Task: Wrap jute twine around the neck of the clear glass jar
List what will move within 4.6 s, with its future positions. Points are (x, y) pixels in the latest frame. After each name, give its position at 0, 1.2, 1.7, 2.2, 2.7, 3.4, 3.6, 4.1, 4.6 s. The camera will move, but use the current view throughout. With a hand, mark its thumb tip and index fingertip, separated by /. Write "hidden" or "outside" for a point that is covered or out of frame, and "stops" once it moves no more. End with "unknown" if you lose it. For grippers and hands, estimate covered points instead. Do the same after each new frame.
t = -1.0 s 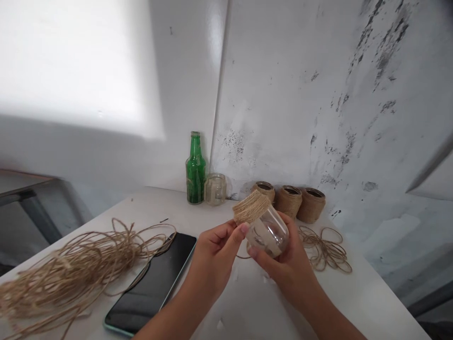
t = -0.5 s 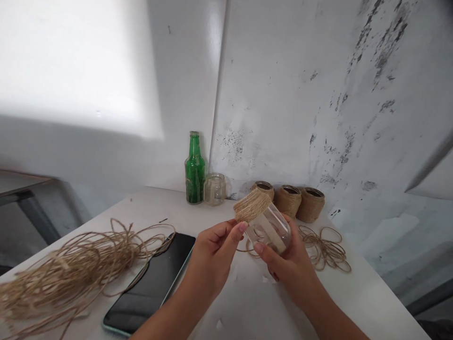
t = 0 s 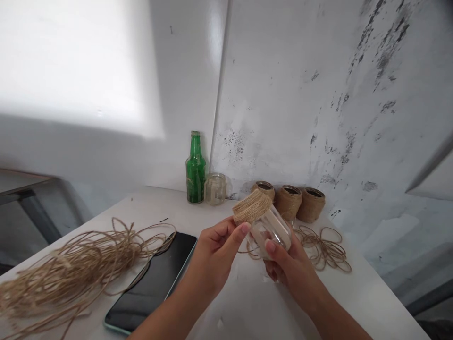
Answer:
clear glass jar with twine-wrapped neck: (263, 224) (260, 222) (258, 225) (258, 226) (257, 225) (254, 225) (253, 226) (257, 226) (258, 225)
loose strand of jute twine: (321, 248) (322, 248) (320, 250) (323, 243) (328, 254) (328, 249) (326, 246) (327, 246) (320, 249)
left hand: (251, 223)/(243, 251) (251, 221)/(239, 248) (251, 223)/(249, 245) (251, 224)/(251, 243) (249, 223)/(250, 240) (247, 227)/(248, 240) (247, 226)/(246, 242) (248, 225)/(240, 256) (247, 221)/(243, 249)
right hand: (264, 236)/(262, 222) (256, 238)/(264, 220) (256, 238)/(263, 224) (253, 239)/(261, 226) (252, 238)/(259, 225) (248, 241)/(258, 229) (245, 244)/(256, 232) (250, 241)/(260, 228) (254, 238)/(260, 226)

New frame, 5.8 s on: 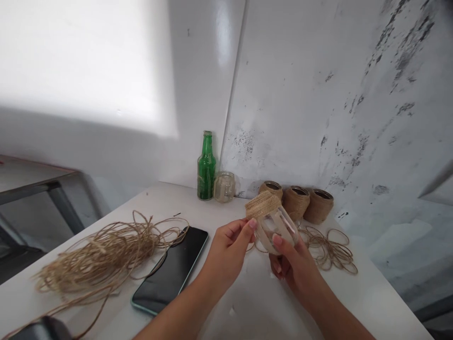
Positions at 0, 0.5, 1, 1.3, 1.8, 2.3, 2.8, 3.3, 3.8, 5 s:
right hand: (272, 232)/(271, 223) (269, 232)/(266, 223) (262, 236)/(273, 220) (264, 235)/(275, 219) (265, 235)/(276, 218) (268, 232)/(277, 219) (272, 232)/(277, 218) (277, 230)/(277, 216) (286, 226)/(266, 226) (276, 230)/(270, 224)

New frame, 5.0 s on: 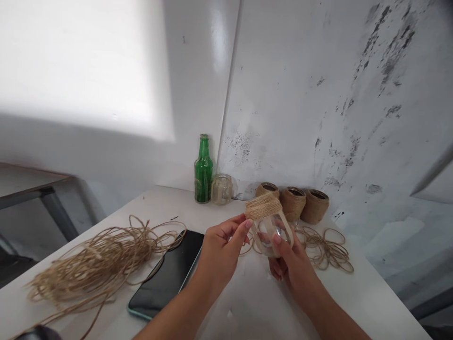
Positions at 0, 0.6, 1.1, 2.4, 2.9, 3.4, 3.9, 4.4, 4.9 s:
clear glass jar with twine-wrapped neck: (269, 225) (264, 224) (268, 225) (271, 227) (266, 227) (265, 234) (268, 238) (270, 239) (271, 243)
left hand: (253, 221)/(250, 246) (255, 221)/(249, 247) (256, 223)/(252, 249) (254, 219)/(248, 240) (254, 217)/(244, 246) (258, 222)/(244, 253) (264, 231)/(248, 259) (263, 231)/(250, 256) (263, 229)/(248, 253)
right hand: (272, 231)/(267, 225) (275, 224)/(267, 224) (265, 232)/(268, 227) (289, 223)/(263, 234) (287, 222)/(260, 232) (274, 225)/(259, 226) (277, 225)/(265, 219) (282, 223)/(266, 219) (289, 223)/(261, 222)

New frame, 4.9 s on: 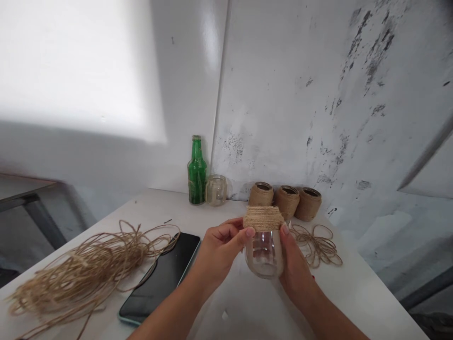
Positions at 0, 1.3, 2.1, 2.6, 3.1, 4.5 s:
clear glass jar with twine-wrapped neck: (264, 242) (263, 245) (257, 241) (242, 227) (237, 222) (261, 239)
loose strand of jute twine: (315, 245) (313, 245) (310, 246) (314, 244) (310, 255) (315, 251)
left hand: (256, 228)/(241, 253) (259, 227)/(239, 257) (252, 222)/(239, 248) (228, 210)/(239, 213) (221, 209)/(231, 207) (258, 230)/(238, 255)
right hand: (281, 221)/(255, 221) (277, 228)/(252, 234) (270, 227)/(250, 228) (279, 219)/(272, 218) (295, 228)/(298, 227) (256, 246)/(269, 220)

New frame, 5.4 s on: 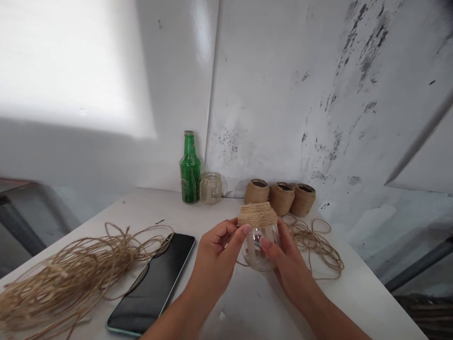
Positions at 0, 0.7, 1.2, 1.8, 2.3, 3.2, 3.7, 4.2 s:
clear glass jar with twine-wrapped neck: (259, 236) (262, 241) (262, 243) (263, 242) (267, 245) (261, 244) (268, 244) (267, 247)
left hand: (253, 225)/(242, 249) (253, 228)/(248, 247) (259, 229)/(244, 261) (258, 231)/(236, 255) (259, 228)/(235, 251) (258, 230)/(235, 253) (258, 226)/(237, 249) (262, 227)/(237, 252)
right hand: (261, 236)/(263, 215) (268, 230)/(257, 219) (271, 229)/(254, 224) (272, 226)/(259, 225) (282, 224)/(257, 225) (269, 228)/(256, 227) (278, 228)/(259, 222) (280, 226)/(254, 230)

